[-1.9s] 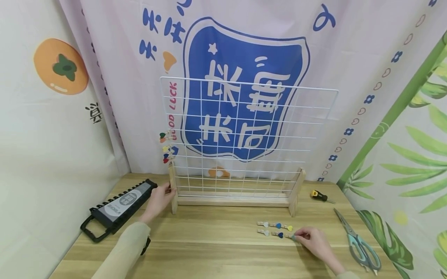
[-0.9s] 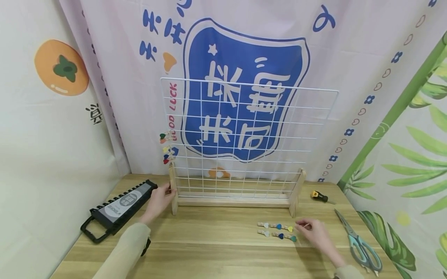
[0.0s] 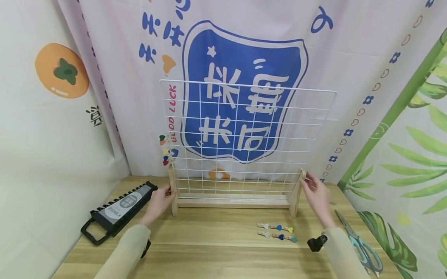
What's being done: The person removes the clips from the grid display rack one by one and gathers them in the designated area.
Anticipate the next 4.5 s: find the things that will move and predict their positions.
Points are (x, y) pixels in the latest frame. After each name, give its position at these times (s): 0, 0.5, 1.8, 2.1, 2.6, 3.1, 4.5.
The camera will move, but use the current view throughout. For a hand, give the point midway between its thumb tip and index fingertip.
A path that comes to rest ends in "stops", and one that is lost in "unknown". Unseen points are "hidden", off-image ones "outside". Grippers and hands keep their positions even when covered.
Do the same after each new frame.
wooden clip with green heart: (165, 137) (165, 137) (165, 137) (165, 136) (164, 135) (160, 135) (204, 215)
left hand: (170, 190) (170, 190) (149, 141) (157, 137) (154, 136) (149, 134) (194, 213)

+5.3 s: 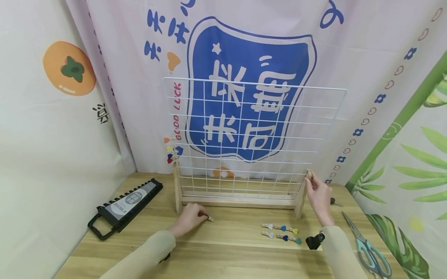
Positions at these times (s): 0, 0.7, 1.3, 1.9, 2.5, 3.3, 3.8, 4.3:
wooden clip with orange heart: (168, 139) (168, 139) (168, 139) (169, 140) (169, 140) (172, 156) (191, 196) (197, 213)
left hand: (201, 216) (197, 210) (166, 167) (159, 140) (160, 139) (162, 158) (183, 195) (189, 213)

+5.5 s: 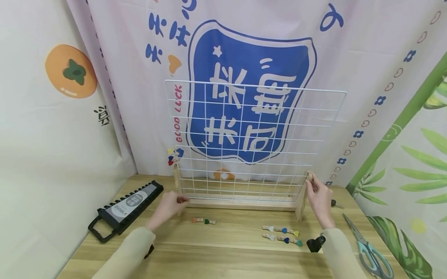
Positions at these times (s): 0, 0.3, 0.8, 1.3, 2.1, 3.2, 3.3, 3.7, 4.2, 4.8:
wooden clip with yellow heart: (172, 151) (172, 151) (172, 151) (173, 151) (170, 149) (196, 181) (199, 188) (207, 214) (210, 227) (211, 228)
left hand: (184, 202) (170, 181) (162, 154) (163, 151) (161, 149) (185, 181) (189, 188) (198, 213) (202, 224) (202, 228)

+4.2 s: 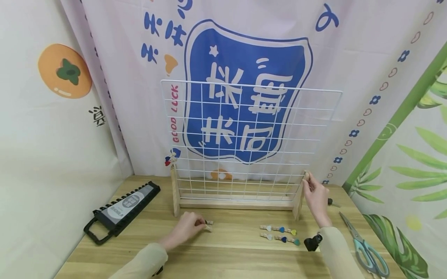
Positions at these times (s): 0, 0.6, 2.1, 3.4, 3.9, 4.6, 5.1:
wooden clip with navy heart: (170, 158) (170, 158) (169, 157) (164, 157) (182, 187) (195, 221) (195, 226)
left hand: (199, 225) (199, 228) (159, 159) (154, 159) (171, 189) (187, 221) (187, 225)

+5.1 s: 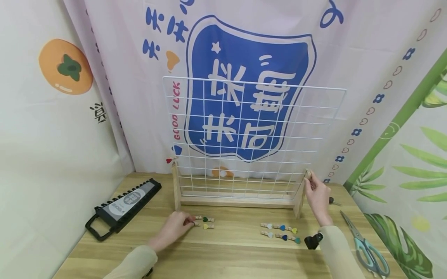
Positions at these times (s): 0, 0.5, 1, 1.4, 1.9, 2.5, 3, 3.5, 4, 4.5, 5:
wooden clip with red heart: (171, 160) (171, 160) (171, 160) (171, 160) (171, 160) (172, 160) (172, 160) (170, 159) (169, 173) (188, 203) (193, 228)
left hand: (188, 223) (187, 224) (187, 224) (181, 214) (159, 172) (162, 159) (162, 160) (159, 160) (161, 174) (178, 203) (184, 228)

